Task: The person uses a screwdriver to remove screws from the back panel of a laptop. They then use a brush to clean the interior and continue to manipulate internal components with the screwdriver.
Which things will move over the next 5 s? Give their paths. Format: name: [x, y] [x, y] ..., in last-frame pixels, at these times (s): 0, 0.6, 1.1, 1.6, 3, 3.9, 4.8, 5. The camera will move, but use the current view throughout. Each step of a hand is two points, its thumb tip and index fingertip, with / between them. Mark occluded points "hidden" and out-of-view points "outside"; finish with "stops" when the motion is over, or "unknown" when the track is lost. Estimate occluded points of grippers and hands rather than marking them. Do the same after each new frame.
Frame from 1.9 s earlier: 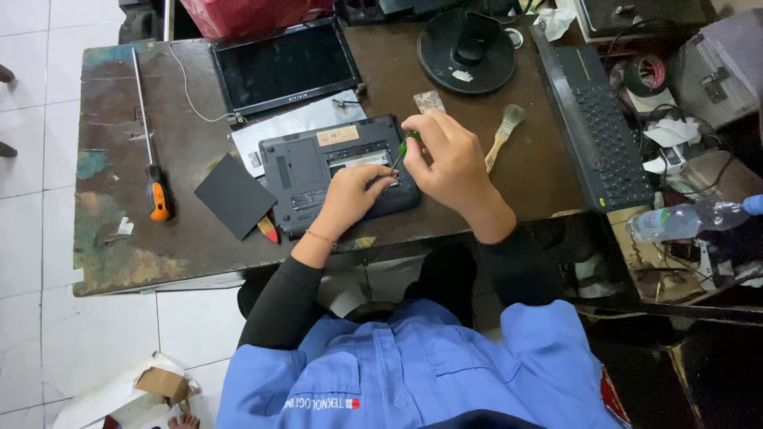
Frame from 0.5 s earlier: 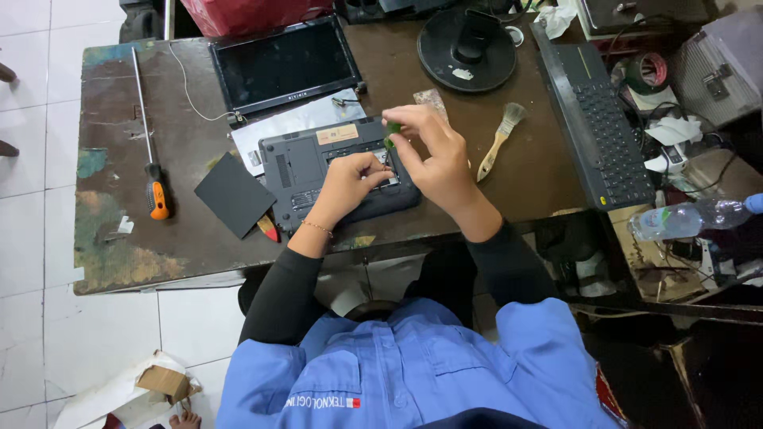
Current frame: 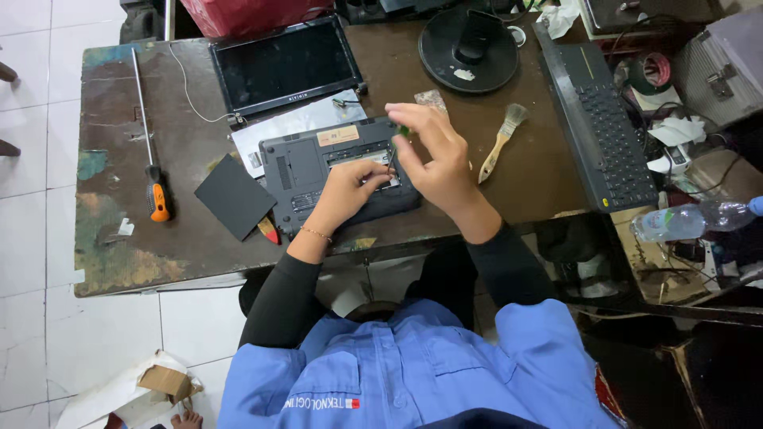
green-handled screwdriver: [401, 135] [409, 134] [405, 135] [410, 136] [491, 192] [499, 204] [458, 165] [465, 167]
left hand: [391, 178]/[390, 172] [370, 192]/[372, 191] [363, 193]/[375, 190] [368, 194]/[376, 190] [381, 191]/[375, 189] [371, 186]/[367, 184] [349, 174]/[345, 169] [282, 175]/[277, 172]
right hand: [394, 134]/[388, 116] [405, 134]/[409, 99] [404, 136]/[401, 99] [409, 135]/[406, 101] [512, 185]/[537, 162] [522, 201]/[554, 179] [471, 169]/[503, 148] [483, 171]/[523, 149]

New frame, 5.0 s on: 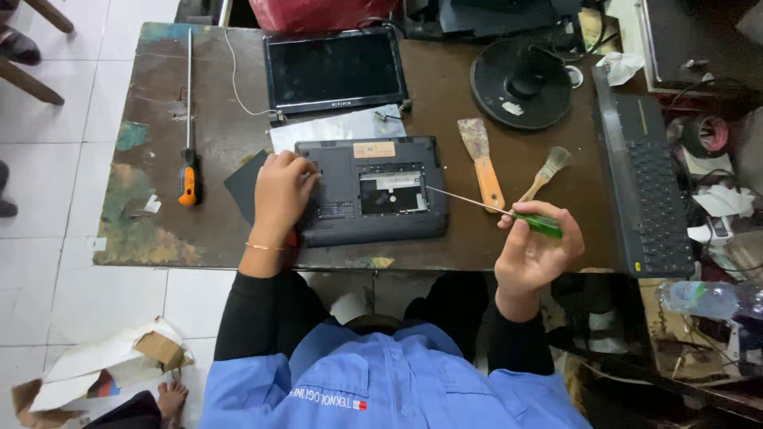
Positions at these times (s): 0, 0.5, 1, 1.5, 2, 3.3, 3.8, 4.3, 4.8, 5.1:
green-handled screwdriver: [507, 213] [495, 234] [320, 241] [273, 248] [345, 256] stops
wooden-handled paintbrush: [540, 180] [540, 180] [540, 180] [577, 189] [418, 172] [416, 191] [399, 178] [388, 176] [405, 140] [423, 136]
left hand: [315, 179]/[310, 175] [322, 190]/[325, 184] [316, 260]/[327, 238] [267, 254]/[275, 235] [333, 254]/[346, 237] stops
right hand: [525, 220]/[574, 209] [510, 238]/[560, 224] [479, 221]/[500, 196] [575, 217]/[583, 209] [458, 158]/[458, 159] [417, 183]/[421, 179] [408, 167]/[408, 166] [406, 153]/[407, 153] [416, 132]/[419, 130] [416, 139]/[423, 137]

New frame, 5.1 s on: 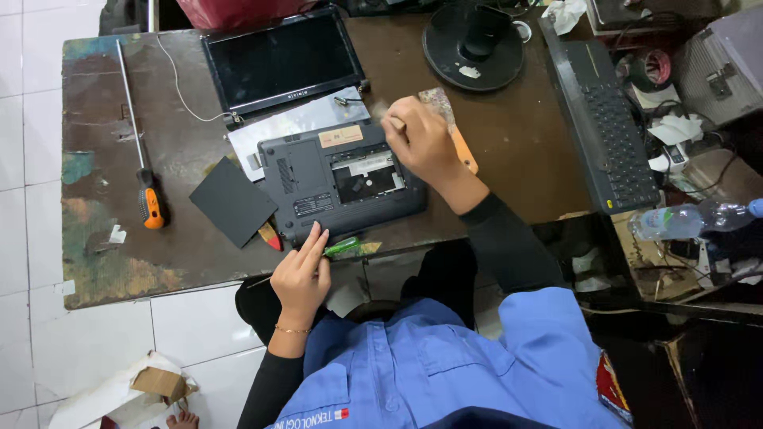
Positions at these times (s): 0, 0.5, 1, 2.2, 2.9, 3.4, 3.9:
green-handled screwdriver: [330, 250] [331, 250] [332, 251] [320, 184] [476, 230] [485, 223] [485, 216]
wooden-handled paintbrush: [387, 117] [399, 152] [360, 159] [456, 136] stops
left hand: [313, 251]/[328, 232] [314, 251]/[330, 233] [316, 252]/[329, 233] [310, 198]/[315, 195] [293, 185]/[289, 174] [303, 191]/[305, 187] [358, 224]/[361, 213]
right hand: [381, 120]/[387, 117] [387, 132]/[394, 126] [360, 152]/[363, 147] [430, 202]/[428, 180] [520, 225]/[504, 222] [534, 228]/[515, 213] [487, 218]/[485, 200]

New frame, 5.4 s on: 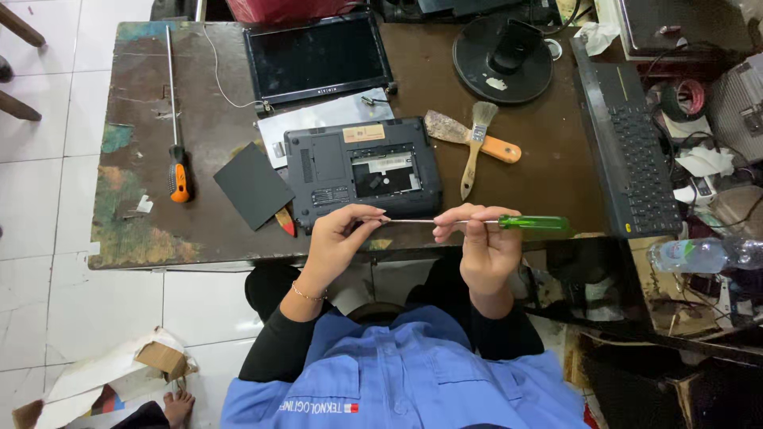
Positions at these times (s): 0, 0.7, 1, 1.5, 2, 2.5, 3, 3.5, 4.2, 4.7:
green-handled screwdriver: [489, 222] [448, 153] [442, 149] [436, 149] [433, 150] [432, 151] [432, 152] [426, 150] [493, 168] [444, 136]
left hand: [380, 224]/[383, 212] [386, 195]/[405, 173] [382, 200]/[406, 173] [382, 206]/[409, 175] [378, 208]/[399, 168] [375, 203]/[396, 163] [375, 202]/[394, 165] [375, 200]/[394, 164] [372, 193]/[380, 185] [377, 199]/[394, 180]
right hand: [480, 223]/[478, 219] [439, 156]/[438, 160] [433, 152]/[432, 157] [427, 153]/[427, 159] [425, 155]/[425, 162] [425, 156]/[424, 162] [423, 158]/[423, 162] [417, 156]/[418, 158] [488, 162]/[468, 165] [440, 138]/[436, 140]

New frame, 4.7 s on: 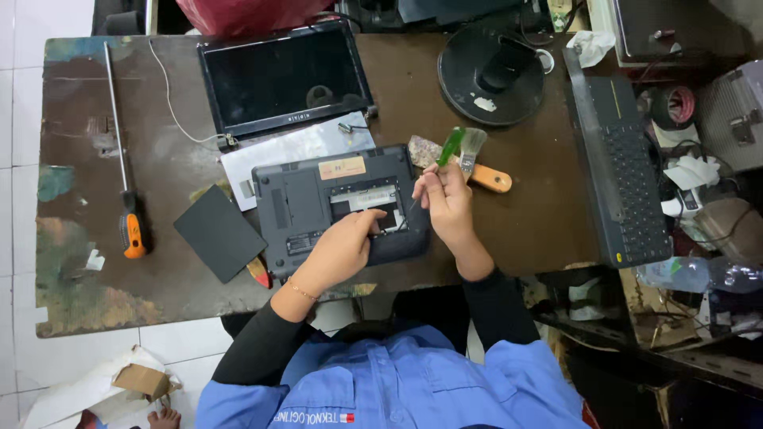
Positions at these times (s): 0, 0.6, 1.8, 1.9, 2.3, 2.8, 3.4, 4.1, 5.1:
green-handled screwdriver: [435, 170] [446, 174] [532, 195] [534, 195] [529, 197] [529, 204] [528, 216] [526, 224] [469, 219]
left hand: [364, 239]/[382, 215] [365, 230]/[378, 209] [377, 255]/[379, 224] [379, 257]/[379, 228] [376, 261]/[378, 234] [271, 163]/[272, 153] [273, 151]/[267, 149] [269, 151]/[262, 146] [381, 238]/[380, 232]
right hand: [431, 173]/[427, 173] [441, 178]/[437, 176] [533, 196]/[526, 190] [533, 196]/[527, 190] [529, 198]/[525, 191] [529, 205]/[525, 198] [528, 215]/[522, 209] [523, 223]/[520, 216] [460, 220]/[461, 216]

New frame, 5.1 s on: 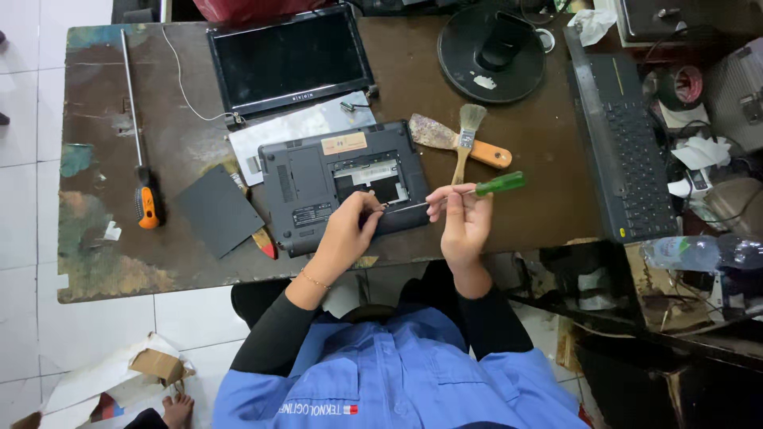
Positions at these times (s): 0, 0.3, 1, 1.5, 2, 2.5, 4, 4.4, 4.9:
green-handled screwdriver: [465, 193] [486, 212] [479, 221] [442, 153] [426, 112] [421, 111] [405, 112] [395, 111] [390, 105]
left hand: [380, 216]/[379, 210] [377, 228]/[372, 227] [380, 230]/[374, 224] [374, 186]/[376, 179] [370, 153]/[373, 145] [366, 155]/[372, 139] [354, 162]/[369, 140] [370, 153]/[375, 137] [377, 148]/[380, 139]
right hand: [456, 194]/[457, 190] [474, 213]/[474, 207] [467, 224]/[466, 215] [431, 157]/[428, 155] [420, 116]/[417, 115] [417, 114]/[414, 112] [396, 118]/[401, 118] [383, 119]/[390, 123] [379, 126]/[380, 125]

